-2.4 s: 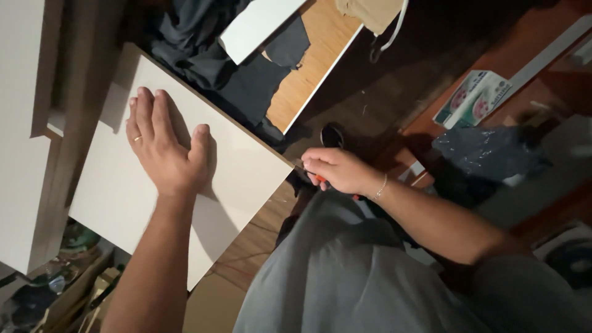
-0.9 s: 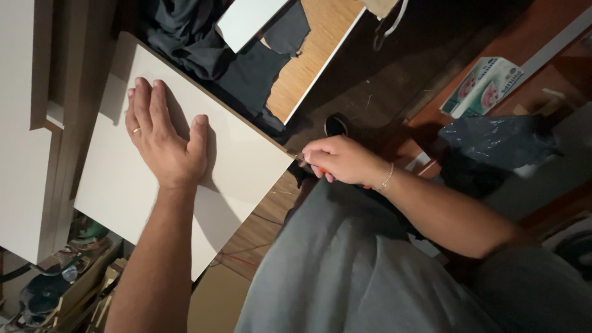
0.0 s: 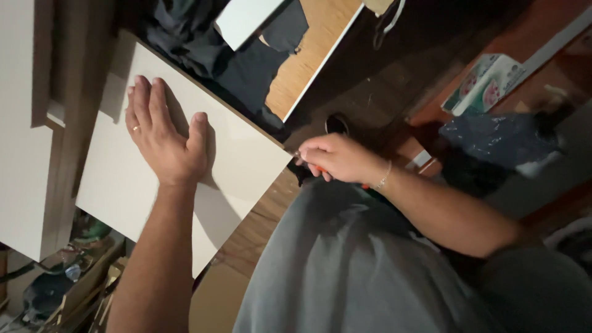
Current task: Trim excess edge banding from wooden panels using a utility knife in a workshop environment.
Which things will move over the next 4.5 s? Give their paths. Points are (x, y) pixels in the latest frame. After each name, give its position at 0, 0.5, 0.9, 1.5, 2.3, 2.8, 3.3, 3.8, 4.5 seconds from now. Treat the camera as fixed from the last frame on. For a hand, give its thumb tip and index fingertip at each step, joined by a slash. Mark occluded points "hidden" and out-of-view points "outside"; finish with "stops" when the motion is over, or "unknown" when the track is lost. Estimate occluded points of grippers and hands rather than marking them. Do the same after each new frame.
orange and black utility knife: (326, 170) (326, 173) (342, 157) (330, 168) (319, 166) (317, 165) (321, 169) (318, 170) (348, 188)
right hand: (307, 154)/(300, 163) (306, 155)/(298, 164) (321, 120)/(311, 135) (317, 140)/(304, 150) (294, 147)/(287, 151) (292, 146)/(287, 154) (306, 147)/(294, 145) (297, 153)/(294, 151) (341, 154)/(328, 167)

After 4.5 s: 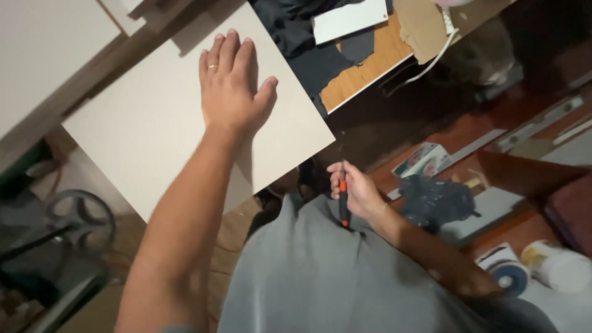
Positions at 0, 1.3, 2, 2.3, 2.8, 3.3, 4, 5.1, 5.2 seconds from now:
orange and black utility knife: (343, 194) (366, 167) (367, 176) (360, 178) (348, 184) (338, 189) (336, 194) (349, 148) (349, 148)
left hand: (274, 84)/(251, 44) (178, 115)/(149, 85) (179, 115)/(151, 86) (178, 114)/(150, 84) (176, 116)/(145, 84) (180, 122)/(147, 77) stops
right hand: (345, 163)/(330, 172) (348, 143)/(349, 157) (350, 148)/(343, 158) (344, 146)/(339, 156) (345, 153)/(334, 155) (337, 152)/(326, 155) (335, 159)/(326, 162) (345, 140)/(341, 148) (344, 140)/(341, 150)

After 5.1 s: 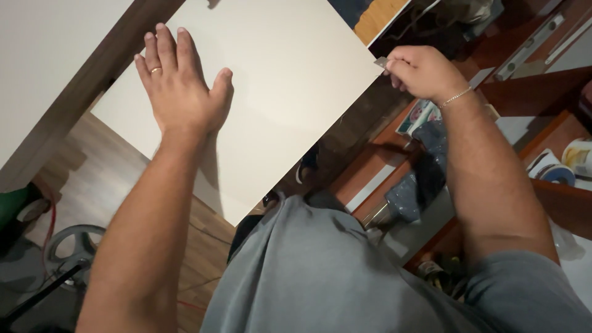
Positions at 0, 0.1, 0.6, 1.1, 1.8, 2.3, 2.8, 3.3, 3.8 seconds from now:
orange and black utility knife: (398, 73) (397, 73) (399, 77) (397, 77) (397, 102) (395, 115) (387, 121) (381, 126) (387, 117)
right hand: (392, 65)/(388, 76) (392, 65)/(389, 78) (393, 70)/(389, 82) (390, 71)/(389, 87) (389, 76)/(379, 89) (387, 80)/(377, 87) (380, 88)/(369, 93) (372, 93)/(363, 100) (382, 87)/(371, 92)

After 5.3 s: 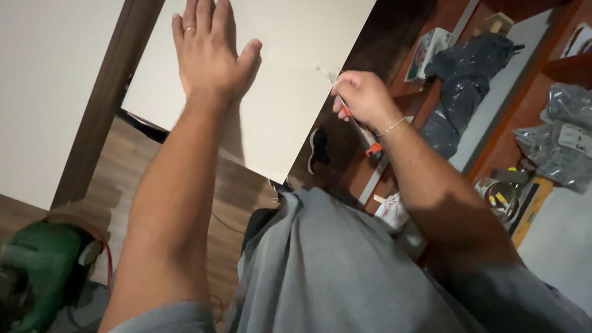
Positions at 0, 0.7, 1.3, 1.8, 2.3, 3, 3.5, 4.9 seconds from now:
orange and black utility knife: (353, 118) (334, 159) (318, 189) (293, 210) (399, 108) (402, 1) outside (410, 27)
left hand: (256, 43)/(225, 4) (259, 41)/(228, 23) (259, 41)/(230, 31) (258, 42)/(226, 16) (257, 41)/outside stops
right hand: (341, 89)/(333, 97) (319, 129)/(313, 138) (301, 162)/(297, 173) (286, 208)/(295, 217) (389, 71)/(380, 78) outside/(394, 3) outside outside/(377, 8)

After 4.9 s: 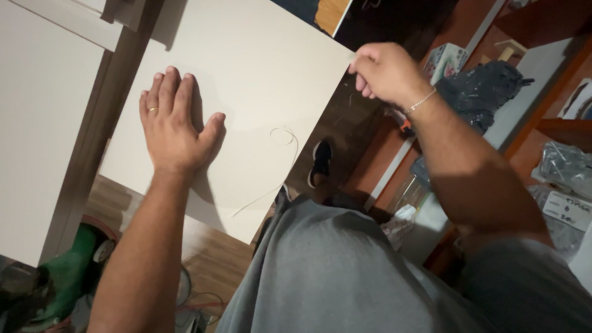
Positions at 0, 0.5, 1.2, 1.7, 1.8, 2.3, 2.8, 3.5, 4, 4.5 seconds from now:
orange and black utility knife: (383, 98) (382, 97) (370, 118) (354, 150) (361, 142) (354, 150) (368, 127) (354, 155) (337, 184) (340, 175)
right hand: (360, 64)/(350, 77) (357, 64)/(349, 75) (348, 81)/(339, 93) (327, 115)/(324, 128) (334, 106)/(327, 113) (329, 117)/(324, 129) (342, 94)/(335, 102) (330, 123)/(327, 131) (311, 152)/(308, 159) (317, 144)/(312, 153)

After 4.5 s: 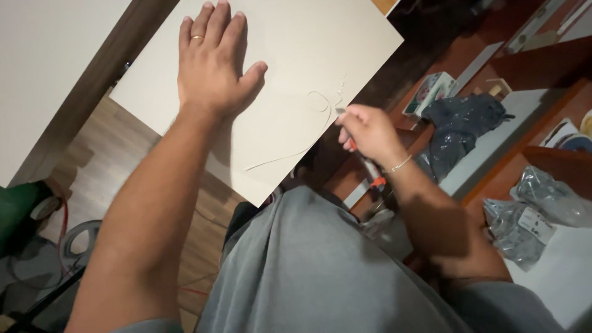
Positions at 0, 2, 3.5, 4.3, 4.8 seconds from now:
orange and black utility knife: (361, 152) (274, 225) (414, 56) (413, 60) (418, 83)
right hand: (345, 117)/(337, 126) (261, 227)/(266, 233) (409, 37)/(408, 54) (407, 42)/(406, 55) (407, 45)/(399, 54)

